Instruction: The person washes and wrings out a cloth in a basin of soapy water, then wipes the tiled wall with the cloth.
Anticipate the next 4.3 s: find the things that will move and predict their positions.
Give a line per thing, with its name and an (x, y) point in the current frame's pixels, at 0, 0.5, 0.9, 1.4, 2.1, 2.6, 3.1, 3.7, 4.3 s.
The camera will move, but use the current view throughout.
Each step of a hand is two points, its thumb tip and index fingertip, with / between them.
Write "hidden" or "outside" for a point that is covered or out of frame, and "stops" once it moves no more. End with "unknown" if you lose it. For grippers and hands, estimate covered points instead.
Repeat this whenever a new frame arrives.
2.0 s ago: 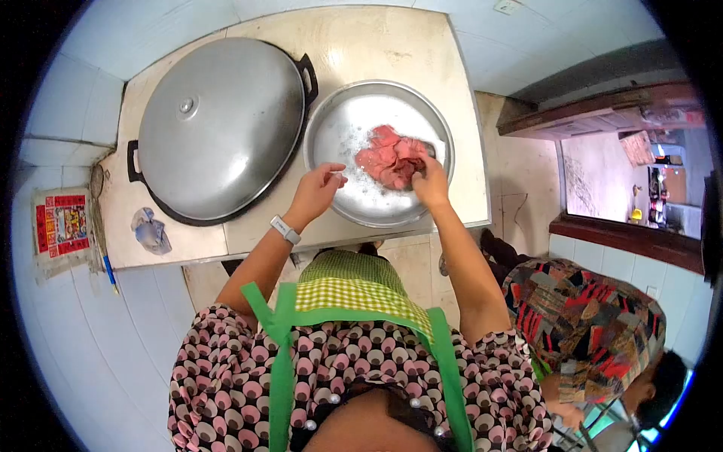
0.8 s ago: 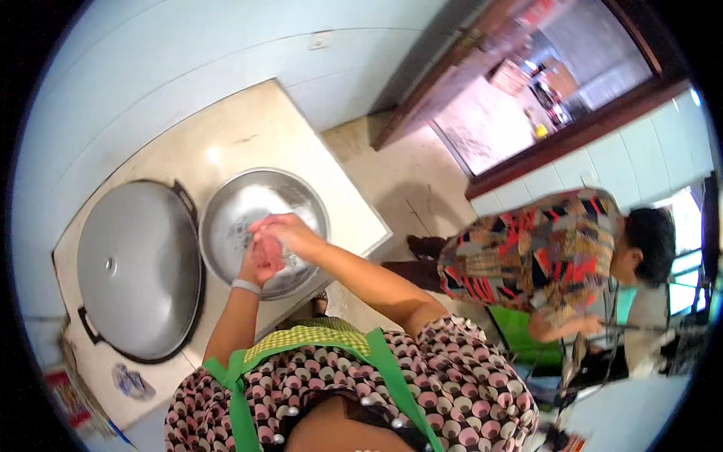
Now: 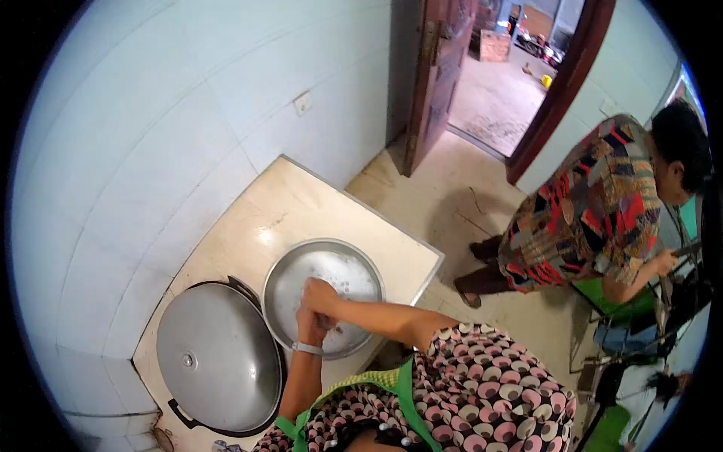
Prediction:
pink cloth: (324, 322) (322, 305) (313, 309) (316, 307) (320, 298) hidden hidden (315, 313) (327, 295)
left hand: (308, 286)/(320, 284) (296, 306)/(293, 303) (323, 315)/(322, 308) (294, 303)/(305, 301) (311, 285)/(318, 288) (290, 288)/(302, 278) (307, 283)/(312, 283) (297, 316)/(288, 310) (322, 329)/(328, 328)
right hand: (305, 295)/(311, 288) (332, 269)/(332, 274) (346, 310)/(334, 301) (320, 290)/(315, 293) (302, 277)/(300, 287) (287, 300)/(284, 286) (304, 280)/(305, 281) (331, 309)/(335, 303) (346, 320)/(338, 306)

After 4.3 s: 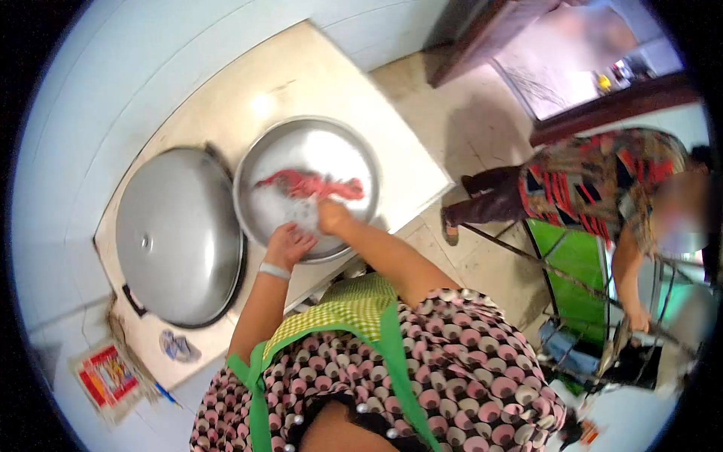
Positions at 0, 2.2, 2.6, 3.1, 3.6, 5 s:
pink cloth: (311, 185) (299, 218) (307, 201) (293, 182) (293, 190) hidden
left hand: (295, 222)/(301, 222) (288, 182)/(295, 182) (281, 185)/(299, 189) (240, 185)/(249, 180) (292, 219)/(299, 223) (298, 172)/(309, 176)
right hand: (324, 219)/(319, 201) (280, 176)/(286, 180) (298, 173)/(302, 179) (344, 152)/(345, 157) (325, 213)/(311, 199) (290, 189)/(289, 186)

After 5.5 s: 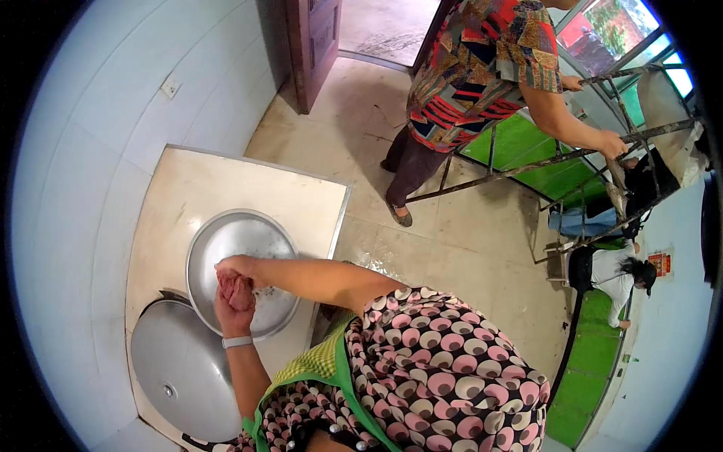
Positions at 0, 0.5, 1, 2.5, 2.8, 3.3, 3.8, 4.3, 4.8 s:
pink cloth: (237, 290) hidden hidden (216, 273) (232, 274) (242, 283) (232, 275) (230, 288) (248, 298)
left hand: (221, 279)/(230, 271) (226, 275)/(236, 266) (228, 280)/(237, 283) (223, 295)/(203, 284) (251, 290)/(240, 271) (234, 286)/(251, 282) (219, 279)/(227, 264) (217, 287)/(222, 273) (240, 283)/(242, 283)
right hand: (218, 267)/(221, 270) (225, 294)/(224, 289) (221, 280)/(227, 280) (246, 262)/(230, 253) (275, 267)/(252, 261) (238, 282)/(238, 285) (221, 255)/(221, 253) (218, 255)/(217, 272) (234, 284)/(228, 281)

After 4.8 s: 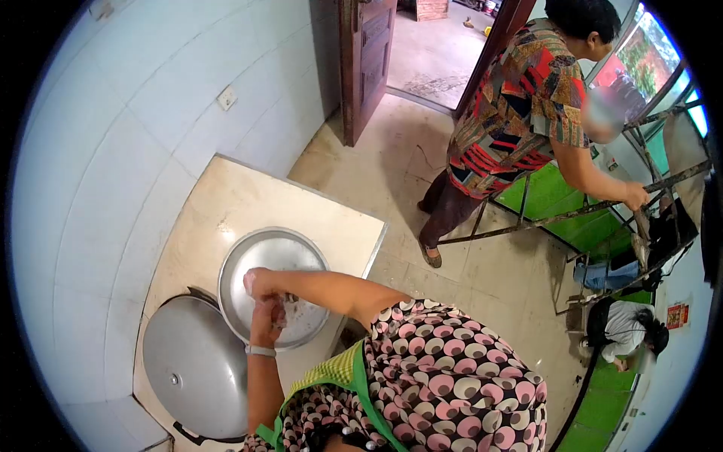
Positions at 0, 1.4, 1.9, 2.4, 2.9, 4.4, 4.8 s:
pink cloth: (277, 310) (267, 298) (277, 295) (272, 295) (260, 317) (327, 205) (298, 201)
left hand: (273, 294)/(275, 295) (270, 297)/(272, 302) (284, 296)/(283, 294) (274, 308)/(263, 300) (232, 310)/(239, 313) (305, 198)/(311, 188) (300, 219)/(297, 212)
right hand: (265, 295)/(259, 291) (245, 287)/(244, 287) (253, 282)/(253, 285) (257, 277)/(259, 281) (266, 315)/(261, 311) (337, 185)/(334, 199) (295, 185)/(285, 195)

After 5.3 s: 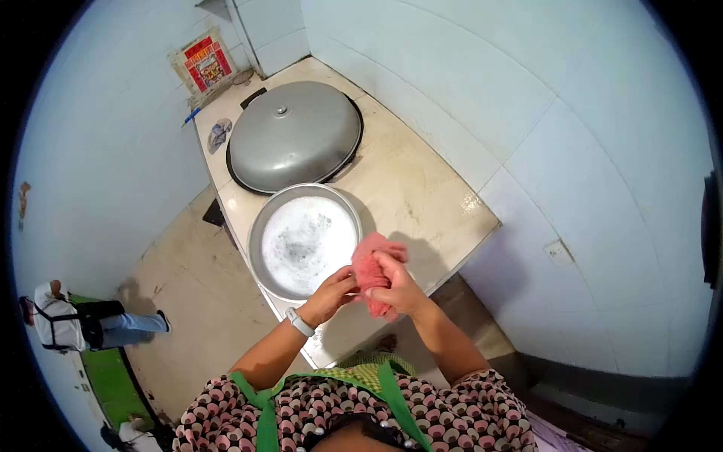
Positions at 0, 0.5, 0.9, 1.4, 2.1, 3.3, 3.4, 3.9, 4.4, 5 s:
pink cloth: (375, 271) (408, 258) (454, 202) (497, 97) (574, 41) (424, 100) (438, 139) outside (382, 28) (397, 42)
left hand: (357, 272)/(365, 267) (374, 231)/(387, 232) (489, 212)/(475, 187) (405, 243)/(403, 219) (341, 335)/(335, 330) (339, 364)/(309, 361) (338, 359)/(311, 357) (323, 362)/(306, 362) (306, 377)/(307, 370) (305, 370)/(311, 362)
right hand: (371, 286)/(363, 257) (425, 259)/(412, 243) (461, 206)/(447, 194) (510, 83)/(497, 73) (574, 15)/(584, 7) (420, 102)/(416, 95) (437, 140)/(432, 137) outside (377, 32)/(376, 30) (389, 34)/(390, 35)

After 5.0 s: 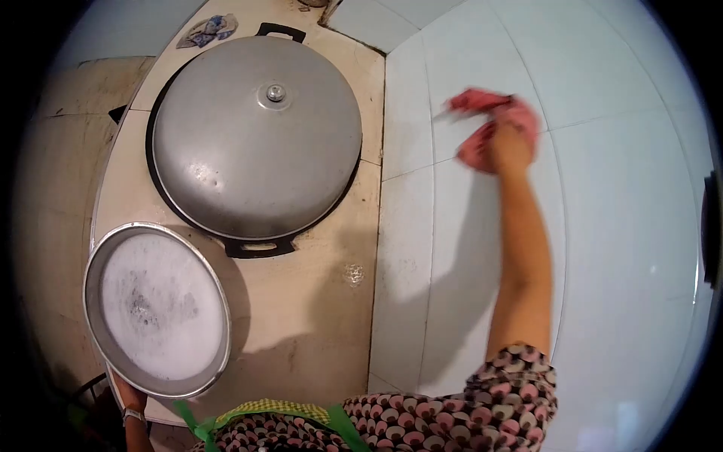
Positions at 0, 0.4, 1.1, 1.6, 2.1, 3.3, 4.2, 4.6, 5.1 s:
pink cloth: (499, 128) (530, 72) (397, 164) (401, 254) (439, 103) (377, 279) (458, 252) (549, 191) (396, 371)
left hand: (113, 363)/(123, 352) (111, 371)/(119, 362) (114, 368)/(118, 360) (114, 361)/(120, 352) (113, 374)/(115, 368) (130, 361)/(120, 348) (135, 356)/(118, 330) (145, 365)/(120, 333) (147, 370)/(117, 341)
right hand: (505, 112)/(501, 112) (519, 64)/(529, 55) (390, 173)/(392, 167) (397, 262)/(393, 246) (435, 109)/(436, 90) (371, 272)/(372, 283) (454, 258)/(459, 237) (543, 201)/(558, 160) (398, 377)/(399, 356)

